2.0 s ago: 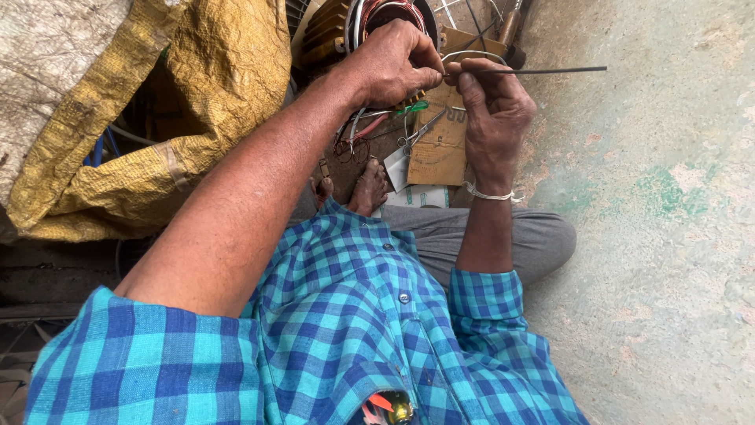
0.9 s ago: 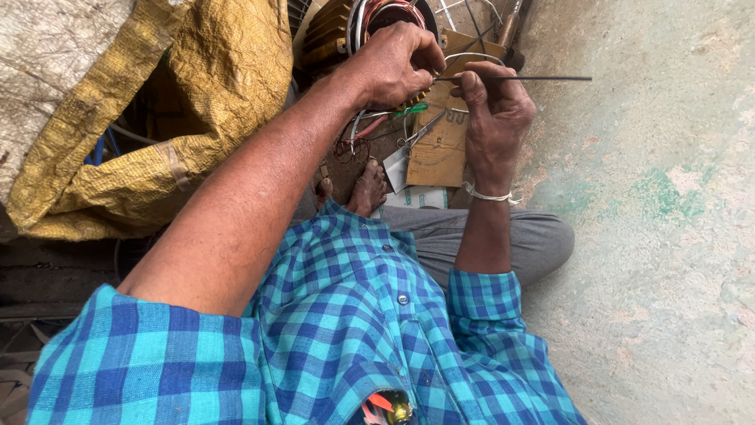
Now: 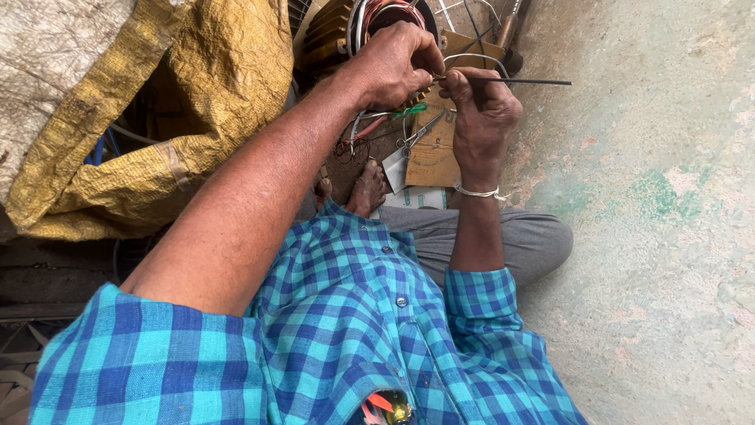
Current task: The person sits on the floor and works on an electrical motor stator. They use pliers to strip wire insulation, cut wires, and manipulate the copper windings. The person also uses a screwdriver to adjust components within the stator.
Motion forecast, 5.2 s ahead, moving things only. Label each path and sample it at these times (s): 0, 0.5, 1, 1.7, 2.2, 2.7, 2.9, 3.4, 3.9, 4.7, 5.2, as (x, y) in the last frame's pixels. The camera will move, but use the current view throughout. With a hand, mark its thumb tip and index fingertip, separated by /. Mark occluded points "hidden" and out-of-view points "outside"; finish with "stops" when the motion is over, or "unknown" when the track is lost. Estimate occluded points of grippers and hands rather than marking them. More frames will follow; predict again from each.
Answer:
short thin black insulation sleeve: (501, 80) (511, 72) (509, 62) (501, 67) (506, 64) (505, 75) (512, 75) (498, 91) (492, 99) (430, 74) (433, 73)
metal scissors: (422, 131) (422, 131) (422, 131) (426, 111) (527, 59) (453, 111) (437, 144) (427, 112) (417, 119) (440, 96) (438, 88)
left hand: (430, 77)/(436, 68) (428, 77)/(437, 71) (438, 73)/(436, 69) (425, 85)/(428, 63) (437, 74)/(438, 68) (447, 85)/(448, 77) (446, 86)/(444, 82) (436, 98)/(439, 92) (434, 98)/(435, 93) (413, 38)/(426, 38) (414, 75)/(422, 56)
right hand: (450, 77)/(453, 71) (475, 75)/(463, 74) (464, 87)/(456, 98) (414, 130)/(428, 128) (511, 81)/(527, 69) (436, 155)/(454, 118) (411, 190)/(430, 147) (417, 179)/(435, 133) (422, 179)/(439, 132) (427, 126)/(434, 116) (401, 121)/(404, 115)

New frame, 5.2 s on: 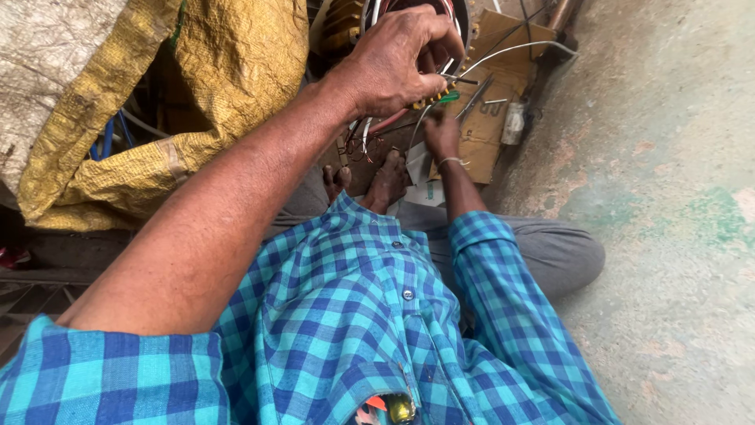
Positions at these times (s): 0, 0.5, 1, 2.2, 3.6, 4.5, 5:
long black insulation sleeve: hidden hidden hidden (679, 158) (679, 68) (657, 111) (630, 10)
left hand: (440, 78)/(450, 58) (433, 75)/(447, 61) (440, 78)/(451, 66) (457, 84)/(455, 79) (455, 85)/(451, 81) (453, 87)/(450, 79) (450, 75)/(454, 76)
right hand: (428, 116)/(433, 108) (456, 85)/(457, 81) (462, 83)/(464, 90) (532, 93)/(533, 83) (502, 75)/(505, 64) (464, 82)/(472, 73) (464, 74)/(471, 81)

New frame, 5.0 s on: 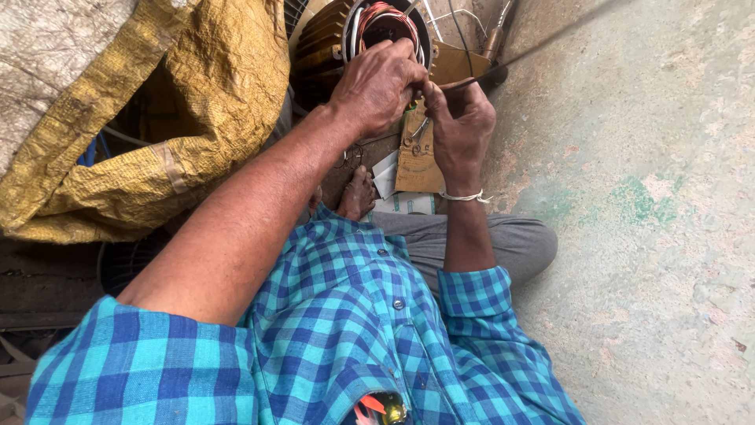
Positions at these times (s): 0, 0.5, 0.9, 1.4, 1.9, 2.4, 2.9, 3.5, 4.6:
long black insulation sleeve: (560, 32) (600, 97) (604, 90) (590, 102) (563, 90) (530, 113) (534, 119) (520, 106) outside
metal scissors: (419, 130) (419, 130) (419, 130) (419, 130) (419, 130) (419, 130) (419, 130) (419, 130) (434, 116)
left hand: (417, 88)/(421, 89) (423, 92)/(421, 85) (413, 90)/(410, 77) (412, 89)/(408, 78) (407, 85)/(407, 71) (402, 74)/(407, 70) (404, 73)/(407, 71) (399, 75)/(401, 72) (430, 46)/(428, 53)
right hand: (431, 85)/(437, 91) (431, 89)/(435, 83) (430, 84)/(434, 83) (428, 112)/(434, 111) (418, 84)/(422, 77) (426, 79)/(424, 81) (419, 82)/(422, 85) (407, 92)/(415, 93) (416, 127)/(435, 120)

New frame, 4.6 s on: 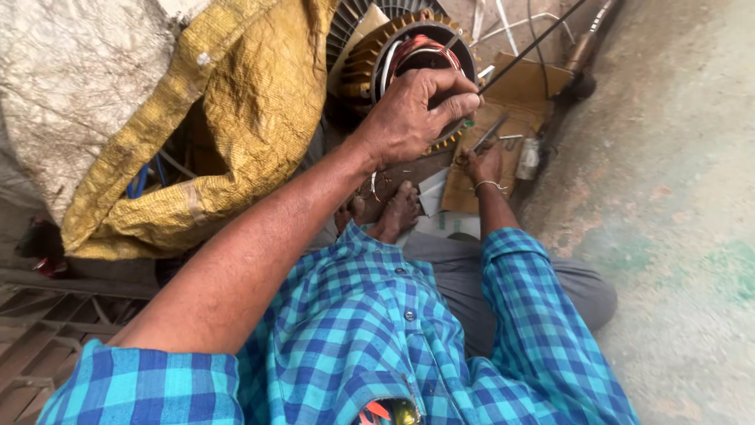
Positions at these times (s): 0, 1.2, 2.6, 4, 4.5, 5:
long black insulation sleeve: (537, 42) (590, 130) (494, 105) stops
metal scissors: (485, 137) (462, 195) (533, 192) hidden (469, 138) (469, 138)
bunch of white and black sleeve pieces: hidden hidden hidden (482, 92) (673, 96) (505, 121)
left hand: (480, 99)/(478, 101) (477, 142)/(474, 133) (468, 131)/(465, 123) unknown
right hand: (465, 147)/(487, 140) (428, 240)/(452, 195) (482, 211)/(511, 188) (469, 80)/(467, 82) (687, 80)/(675, 77) (511, 107)/(495, 102)

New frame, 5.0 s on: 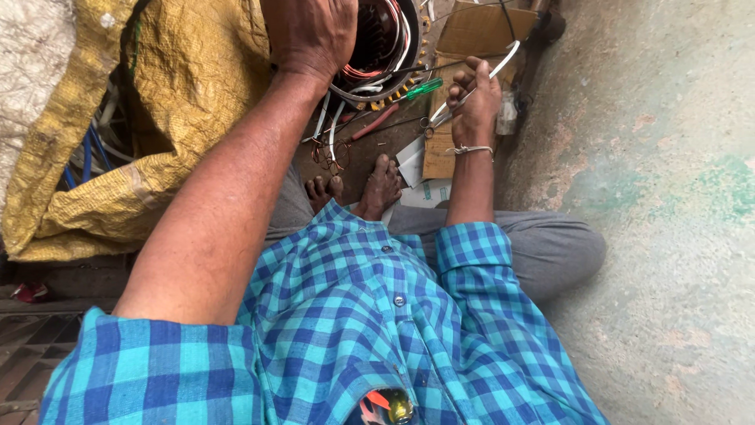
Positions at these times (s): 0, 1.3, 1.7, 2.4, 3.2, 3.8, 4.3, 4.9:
bunch of white and black sleeve pieces: (484, 79) (500, 73) (496, 50) outside outside outside (502, 76) (449, 208)
right hand: (487, 63)/(471, 61) (489, 51)/(482, 62) (485, 32)/(483, 45) outside outside outside (487, 168)/(480, 164) (442, 213)/(445, 199)

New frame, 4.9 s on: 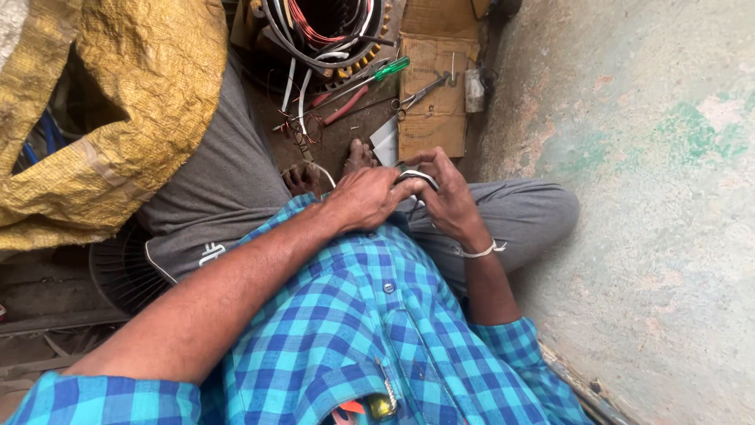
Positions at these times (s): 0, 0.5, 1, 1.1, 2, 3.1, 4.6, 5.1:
bunch of white and black sleeve pieces: (415, 176) (388, 131) (362, 149) (363, 150) (366, 182) (410, 83) (391, 115) (385, 122)
left hand: (421, 183)/(401, 189) (394, 117)/(381, 141) (369, 85)/(374, 115) (369, 89)/(373, 116) (375, 180)/(359, 165) outside/(438, 1) (414, 106)/(403, 113) (419, 117)/(417, 119)
right hand: (408, 180)/(411, 166) (394, 149)/(397, 129) (421, 102)/(414, 103) (458, 65)/(444, 76) (457, 45)/(465, 48) (456, 97)/(454, 75) (423, 124)/(420, 113) (445, 105)/(449, 79)

